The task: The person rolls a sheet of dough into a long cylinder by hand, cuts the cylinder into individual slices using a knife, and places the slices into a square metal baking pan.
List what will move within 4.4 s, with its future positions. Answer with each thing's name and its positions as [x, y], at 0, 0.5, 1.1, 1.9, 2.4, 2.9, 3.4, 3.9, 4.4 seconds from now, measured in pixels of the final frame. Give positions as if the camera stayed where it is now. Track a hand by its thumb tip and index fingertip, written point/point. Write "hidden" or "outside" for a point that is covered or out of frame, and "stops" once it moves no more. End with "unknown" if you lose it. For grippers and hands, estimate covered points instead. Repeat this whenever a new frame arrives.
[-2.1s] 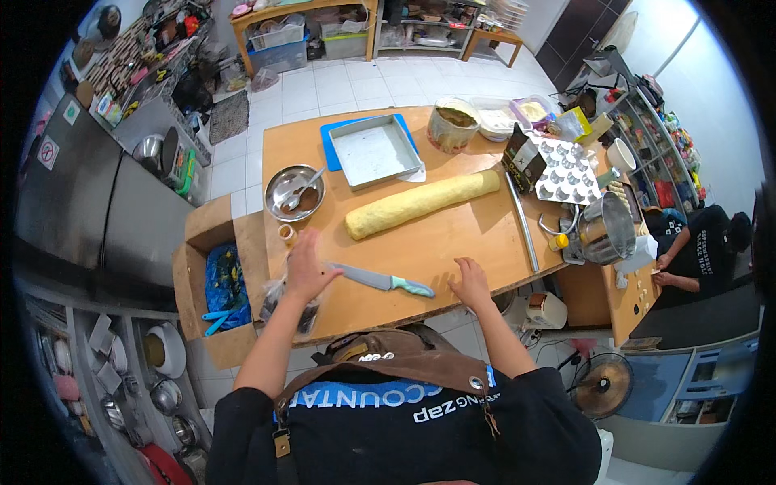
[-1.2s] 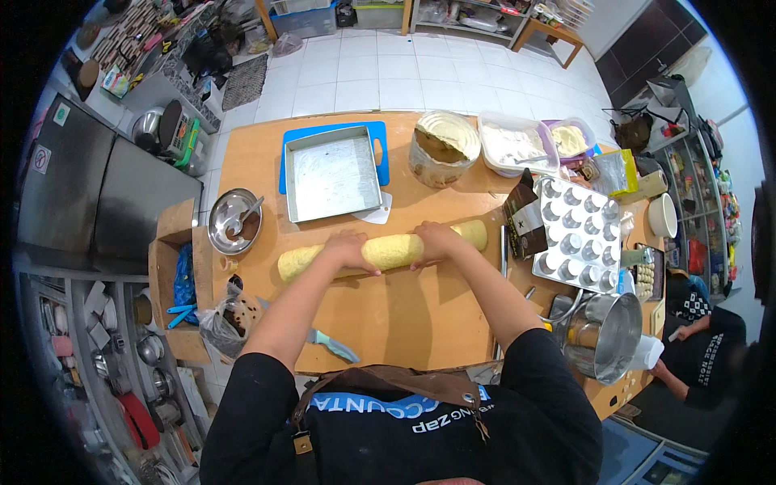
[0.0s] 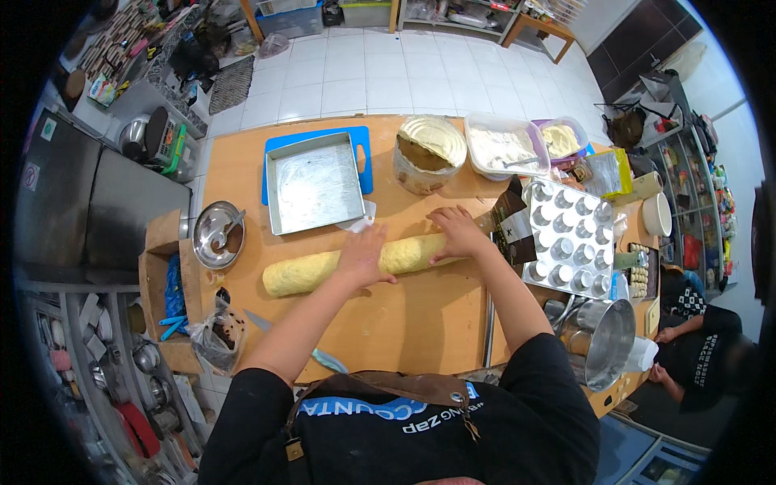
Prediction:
yellow rolled dough log: [388, 257] [385, 259] [373, 262] [371, 259] [368, 260] [360, 262] [364, 262] stops
left hand: [393, 278]/[383, 226] [411, 269]/[411, 224] [350, 295]/[342, 245] [314, 292]/[306, 247] [303, 293]/[302, 249] [293, 280]/[289, 242] [300, 289]/[288, 247] [336, 292]/[327, 246] [354, 281]/[341, 242]
right hand: [433, 259]/[432, 219] [446, 261]/[448, 221] [452, 273]/[442, 227] [347, 287]/[330, 240] [326, 292]/[308, 240] [318, 282]/[303, 240] [335, 280]/[323, 235] [357, 280]/[346, 240] [366, 260]/[377, 221]

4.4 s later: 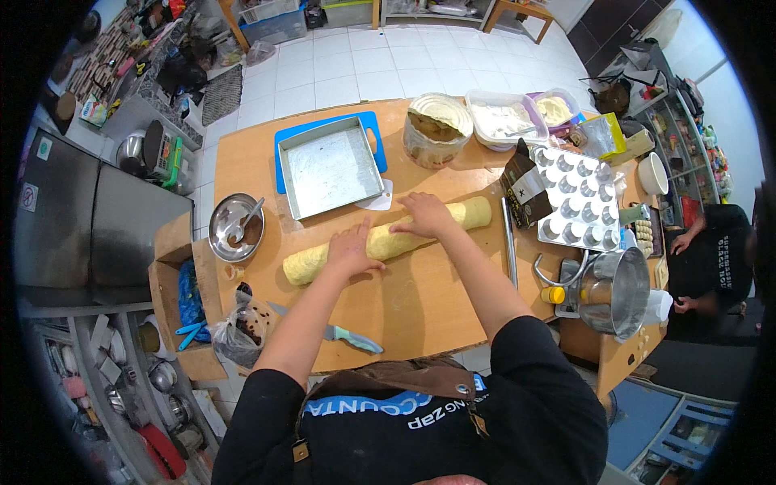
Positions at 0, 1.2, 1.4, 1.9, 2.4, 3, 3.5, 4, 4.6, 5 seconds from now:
white plastic dough scraper: [381, 199] [393, 189] [408, 186] [315, 244] [301, 252] [384, 269] [450, 318] stops
left hand: [379, 260]/[363, 222] [306, 197]/[303, 196] [313, 215]/[309, 208] [323, 285]/[316, 254] [327, 290]/[315, 256] [344, 276]/[322, 232] [380, 258]/[356, 232] [385, 251]/[360, 222] [390, 276]/[373, 242] [404, 265]/[385, 230]
right hand: [390, 236]/[396, 197] [397, 200]/[401, 183] [426, 189]/[421, 178] [336, 239]/[329, 238] [321, 249]/[315, 244] [397, 274]/[390, 253] [405, 215]/[413, 205] [383, 225]/[393, 203] [394, 268]/[389, 233] [411, 235]/[415, 205]

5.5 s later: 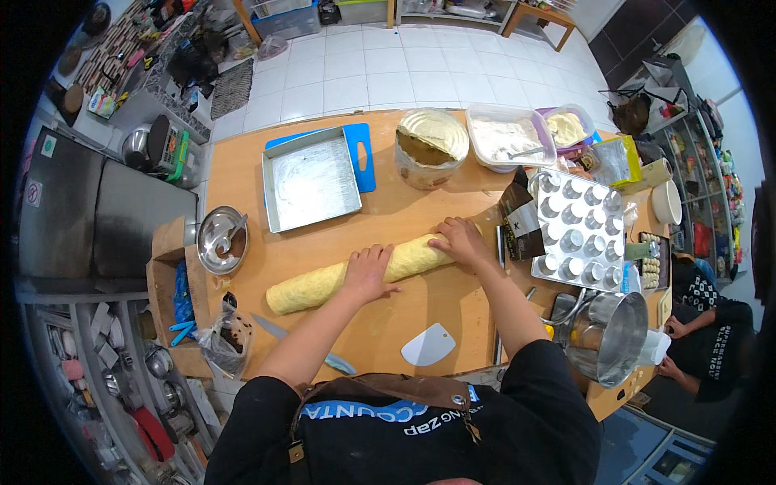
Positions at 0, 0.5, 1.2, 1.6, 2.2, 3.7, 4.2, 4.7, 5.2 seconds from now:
yellow rolled dough log: [378, 268] [379, 267] [370, 269] [362, 272] [360, 271] [366, 270] [360, 272] [366, 269] [357, 277]
knife with teal handle: [327, 359] [327, 359] [327, 359] [327, 359] [327, 359] [301, 308] [302, 309] [303, 310] [320, 305]
left hand: [399, 292]/[389, 246] [392, 294]/[384, 245] [307, 310]/[290, 272] [291, 307]/[278, 274] [298, 294]/[274, 273] [312, 300]/[299, 272] [309, 301]/[291, 269] [302, 297]/[291, 273] [305, 314]/[291, 280]
right hand: [429, 244]/[437, 230] [457, 270]/[439, 231] [435, 273]/[418, 223] [360, 299]/[337, 254] [320, 325]/[330, 294] [315, 336]/[323, 332] unknown

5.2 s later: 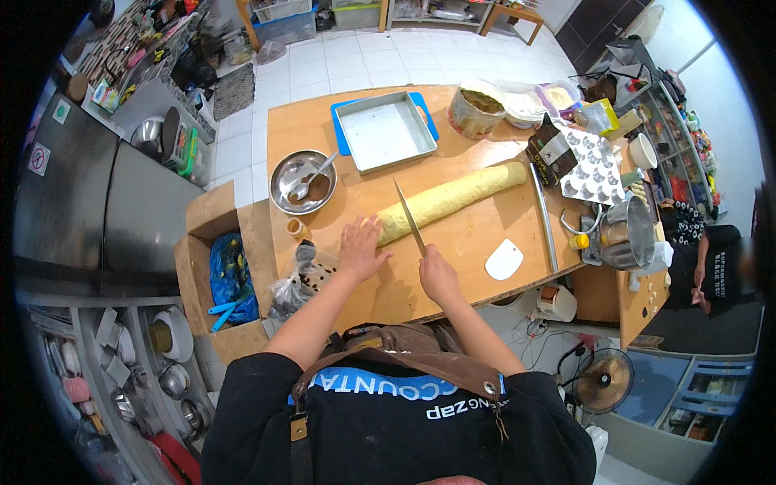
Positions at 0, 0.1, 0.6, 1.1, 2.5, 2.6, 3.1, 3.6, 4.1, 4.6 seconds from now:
knife with teal handle: [415, 229] [412, 230] [409, 232] [410, 232] [415, 227] [405, 233] [392, 241] [414, 229] [411, 234] [424, 224]
left hand: [387, 252]/[374, 218] [392, 259]/[383, 224] [392, 260]/[384, 226] [390, 261]/[379, 225] [372, 255]/[352, 221] [373, 256]/[354, 222] [377, 267]/[370, 233] [377, 267]/[369, 233] unknown
right hand: [421, 260]/[428, 255] [419, 262]/[426, 256] [418, 263]/[424, 256] [418, 263]/[425, 258] [424, 259]/[431, 252] [417, 265]/[424, 258] [406, 272]/[412, 265] [422, 261]/[429, 254] [420, 264]/[428, 258] [431, 257]/[439, 252]

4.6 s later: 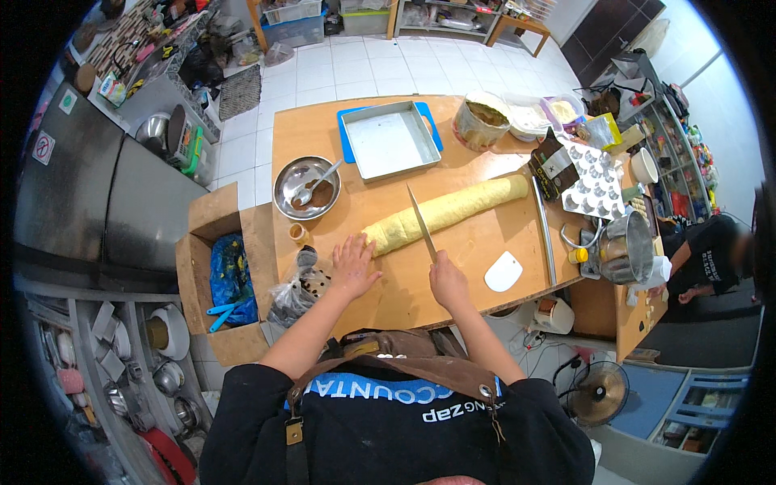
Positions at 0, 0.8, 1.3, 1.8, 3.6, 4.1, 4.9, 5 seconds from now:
knife with teal handle: [427, 235] [430, 234] [429, 235] [457, 224] [499, 234] [464, 241] [404, 250] [425, 247]
right hand: [433, 268]/[440, 263] [437, 265]/[445, 261] [435, 264]/[443, 260] [460, 253]/[468, 248] [491, 258]/[499, 252] [470, 270]/[476, 255] [427, 294]/[423, 266] [437, 295]/[435, 267]

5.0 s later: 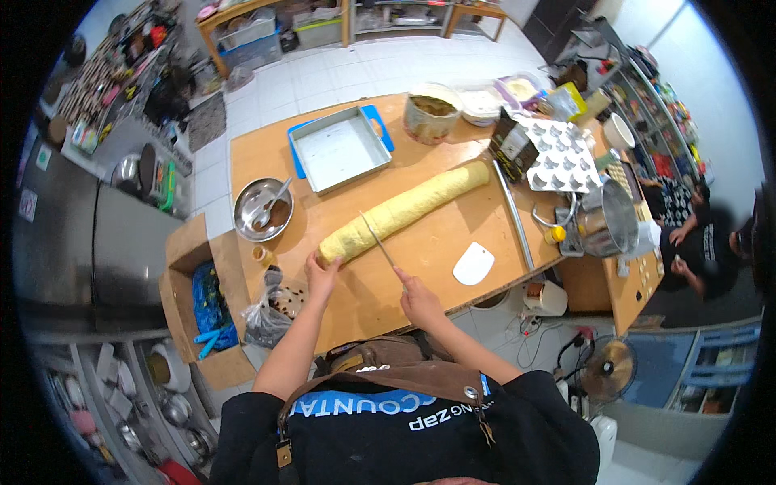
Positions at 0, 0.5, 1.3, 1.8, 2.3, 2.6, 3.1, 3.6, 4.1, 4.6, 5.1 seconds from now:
knife with teal handle: [384, 251] [484, 248] [484, 237] [494, 240] [468, 251] [410, 287] [385, 282] [360, 257] stops
left hand: [339, 260]/[319, 246] [323, 254]/[307, 252] [391, 242]/[367, 206] [401, 232]/[377, 196] [398, 243]/[370, 211] [369, 310]/[346, 288] [324, 414]/[296, 406] [324, 339]/[294, 317] [327, 245]/[325, 247] [353, 262]/[335, 235] [353, 260]/[334, 236]
right hand: [405, 298]/[398, 270] [482, 287]/[492, 263] [499, 272]/[498, 252] [507, 271]/[506, 253] [495, 274]/[484, 262] [441, 292]/[426, 288] [408, 302]/[398, 289] [384, 292]/[376, 266] [378, 295]/[367, 268] stops

